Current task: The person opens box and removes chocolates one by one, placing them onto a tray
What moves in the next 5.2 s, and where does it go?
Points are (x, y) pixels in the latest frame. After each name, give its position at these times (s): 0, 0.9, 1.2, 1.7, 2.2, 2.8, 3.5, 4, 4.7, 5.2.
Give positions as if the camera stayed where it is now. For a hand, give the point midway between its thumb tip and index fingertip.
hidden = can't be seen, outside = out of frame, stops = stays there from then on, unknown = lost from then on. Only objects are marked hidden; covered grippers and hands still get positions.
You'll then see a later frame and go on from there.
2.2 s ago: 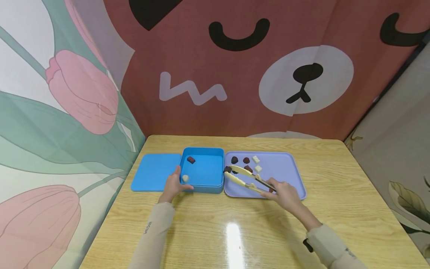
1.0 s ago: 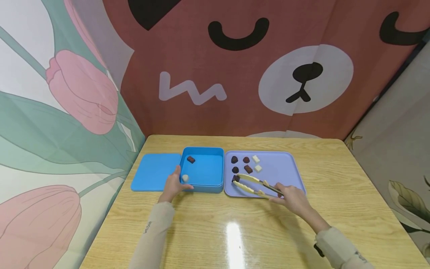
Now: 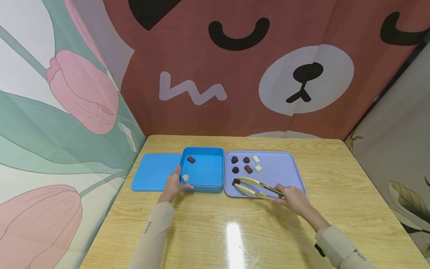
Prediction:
cream-tipped tongs: (261, 190) (262, 189) (262, 186) (255, 182) (248, 180) (242, 176) (232, 173) (224, 171) (217, 168) (213, 167)
right hand: (275, 198) (276, 198) (275, 196) (267, 193) (259, 190) (251, 183) (241, 179) (232, 180) (224, 178) (219, 177)

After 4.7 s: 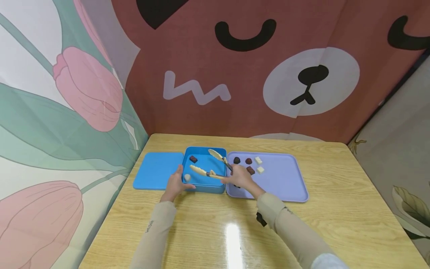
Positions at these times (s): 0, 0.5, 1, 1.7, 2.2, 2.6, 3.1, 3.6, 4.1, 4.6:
cream-tipped tongs: (219, 168) (215, 167) (214, 166) (211, 167) (208, 168) (207, 168) (207, 168) (211, 166) (217, 168) (225, 170)
brown rectangular chocolate: (193, 159) (193, 159) (193, 159) (193, 159) (193, 159) (192, 159) (191, 159) (193, 157) (196, 157) (203, 157)
right hand: (227, 179) (222, 177) (220, 177) (217, 177) (215, 179) (214, 179) (215, 178) (220, 178) (227, 179) (235, 182)

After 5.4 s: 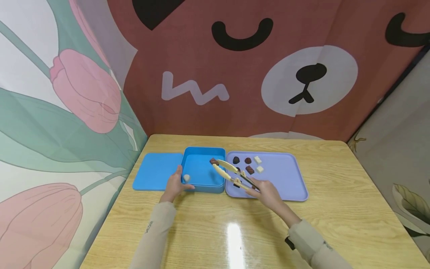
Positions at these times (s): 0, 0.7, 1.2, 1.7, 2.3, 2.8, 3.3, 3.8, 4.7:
cream-tipped tongs: (238, 178) (250, 180) (259, 185) (266, 189) (272, 192) (276, 195) (278, 197) stops
brown rectangular chocolate: (214, 161) (225, 164) (233, 167) (240, 171) (247, 174) (249, 177) (251, 180) stops
right hand: (249, 185) (261, 189) (270, 193) (278, 197) (283, 204) (288, 205) stops

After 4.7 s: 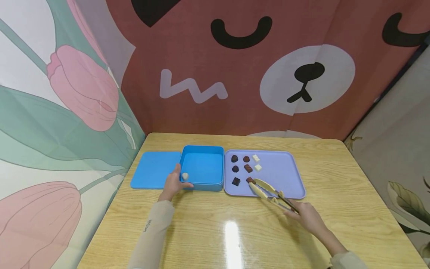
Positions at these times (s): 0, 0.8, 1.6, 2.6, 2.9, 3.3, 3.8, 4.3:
cream-tipped tongs: (276, 197) (273, 194) (265, 188) (250, 181) (246, 179) (241, 176) (234, 174) (227, 172)
right hand: (286, 206) (283, 208) (276, 203) (259, 190) (255, 186) (249, 184) (243, 180) (235, 180)

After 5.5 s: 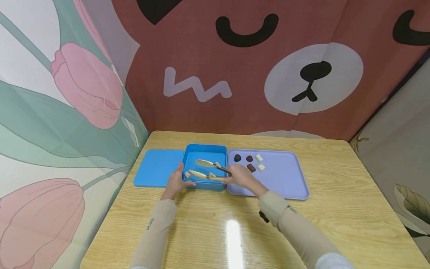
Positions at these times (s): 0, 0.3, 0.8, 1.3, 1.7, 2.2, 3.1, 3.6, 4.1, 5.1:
cream-tipped tongs: (215, 170) (213, 170) (211, 171) (208, 173) (207, 173) (208, 173) (213, 169) (219, 167) (227, 167) (244, 172)
round white chocolate: (187, 175) (187, 175) (187, 175) (187, 175) (187, 175) (187, 173) (191, 167) (195, 163) (202, 160) (217, 161)
right hand: (225, 181) (225, 181) (222, 180) (219, 181) (220, 181) (217, 181) (226, 179) (228, 176) (236, 175) (255, 178)

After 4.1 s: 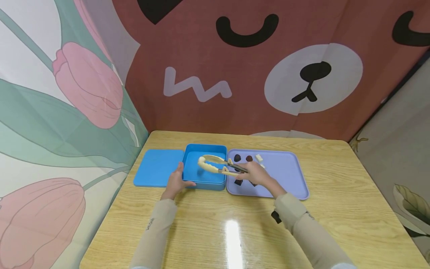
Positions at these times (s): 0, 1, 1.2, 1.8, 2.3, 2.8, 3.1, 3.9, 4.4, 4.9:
cream-tipped tongs: (227, 167) (244, 172) (248, 173) (258, 176) (267, 180) (275, 183) (280, 186) (289, 190) stops
round white chocolate: (202, 160) (217, 161) (221, 162) (232, 165) (240, 166) (248, 169) (253, 170) (263, 174) (265, 177) (266, 179)
right hand: (236, 175) (255, 178) (259, 179) (270, 184) (278, 188) (286, 191) (292, 193) (301, 198) (304, 201) (303, 202)

